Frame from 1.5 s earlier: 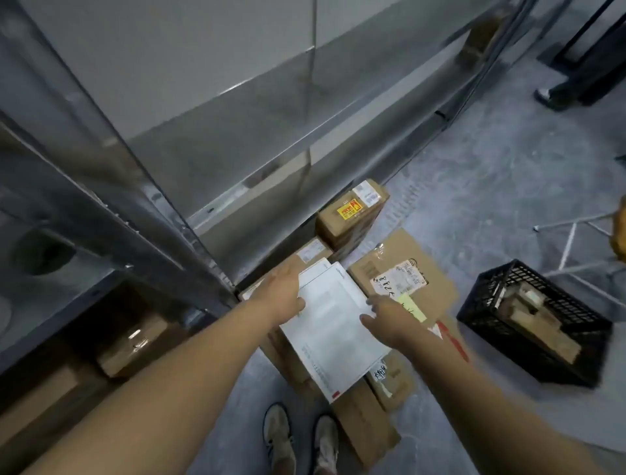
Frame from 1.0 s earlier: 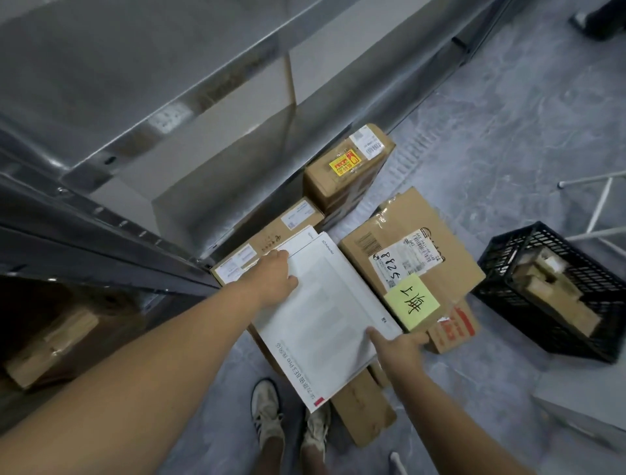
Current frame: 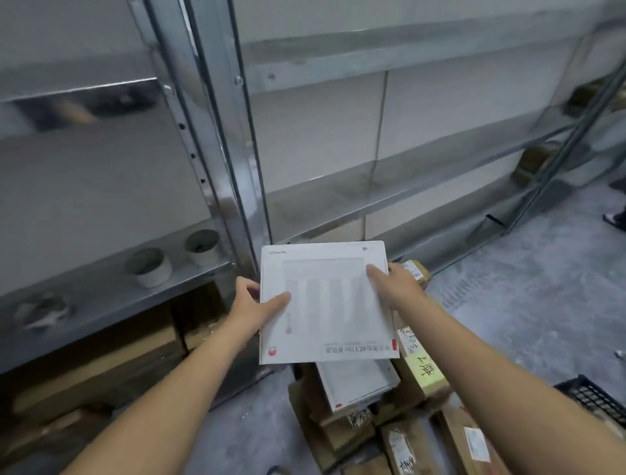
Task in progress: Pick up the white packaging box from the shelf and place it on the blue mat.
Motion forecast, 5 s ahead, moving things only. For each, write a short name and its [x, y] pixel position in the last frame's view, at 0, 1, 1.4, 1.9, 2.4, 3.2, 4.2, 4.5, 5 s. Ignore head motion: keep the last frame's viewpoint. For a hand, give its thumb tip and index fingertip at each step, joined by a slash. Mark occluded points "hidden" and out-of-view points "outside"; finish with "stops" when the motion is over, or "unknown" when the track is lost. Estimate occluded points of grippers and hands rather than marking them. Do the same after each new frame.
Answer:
white Huawei router box: [327, 302] outside outside outside hidden hidden hidden hidden hidden
left hand: [288, 294]/[260, 289] outside outside outside outside unknown
right hand: [370, 263]/[376, 267] outside/[101, 419] outside outside/[25, 362] outside unknown

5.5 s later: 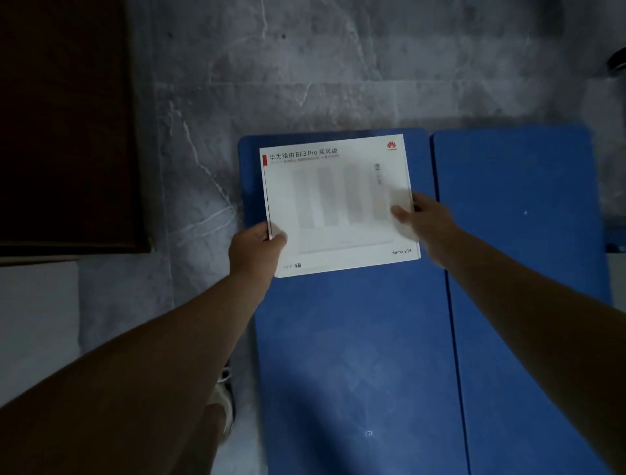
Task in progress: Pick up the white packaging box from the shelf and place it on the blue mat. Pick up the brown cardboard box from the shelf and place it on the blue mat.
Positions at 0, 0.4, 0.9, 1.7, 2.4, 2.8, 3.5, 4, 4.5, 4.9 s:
white Huawei router box: [338, 205] [347, 190] [364, 177] stops
left hand: [282, 239]/[283, 243] [292, 231]/[305, 219] outside unknown
right hand: [393, 209]/[395, 196] [397, 194]/[404, 182] outside unknown

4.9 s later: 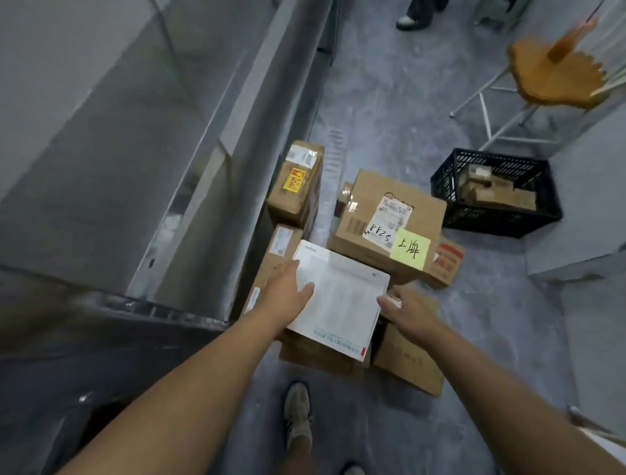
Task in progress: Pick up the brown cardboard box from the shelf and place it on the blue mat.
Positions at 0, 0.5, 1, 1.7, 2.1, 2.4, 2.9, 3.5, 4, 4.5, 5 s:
white Huawei router box: [335, 299] [332, 304] [331, 311] outside hidden hidden hidden hidden hidden outside hidden
left hand: [315, 282]/[301, 261] [299, 273]/[295, 275] [277, 303]/[269, 307] outside unknown
right hand: [380, 298]/[382, 302] [353, 304]/[358, 304] [363, 303]/[363, 301] outside unknown

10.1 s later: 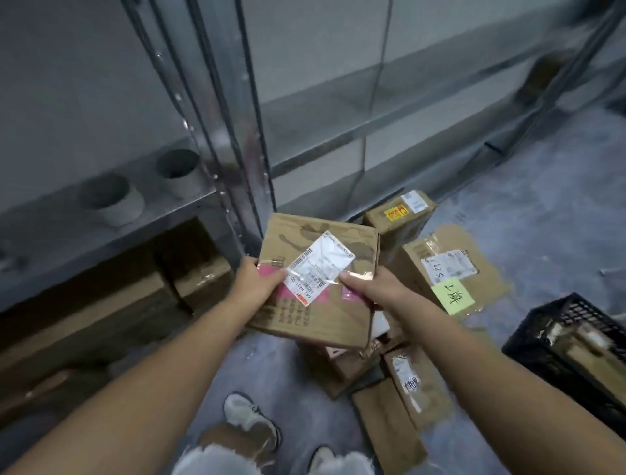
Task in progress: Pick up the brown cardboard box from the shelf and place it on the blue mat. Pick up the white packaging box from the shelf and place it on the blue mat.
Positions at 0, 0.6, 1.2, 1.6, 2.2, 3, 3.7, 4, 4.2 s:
brown cardboard box with pink band: [315, 279] outside hidden hidden hidden hidden outside outside outside
left hand: [286, 272]/[266, 264] outside unknown
right hand: [339, 279]/[346, 273] outside unknown

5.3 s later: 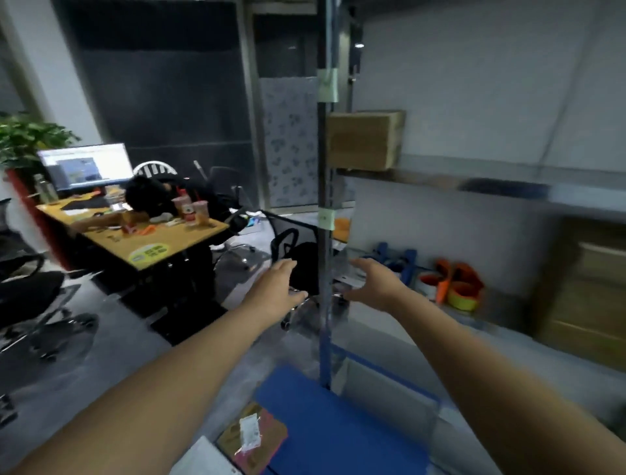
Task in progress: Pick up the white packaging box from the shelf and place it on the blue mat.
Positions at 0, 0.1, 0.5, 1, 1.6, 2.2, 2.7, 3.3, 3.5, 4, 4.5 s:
left hand: [306, 290]/[292, 259] [355, 300]/[342, 265] outside unknown
right hand: [342, 294]/[351, 262] [394, 309]/[402, 271] outside unknown

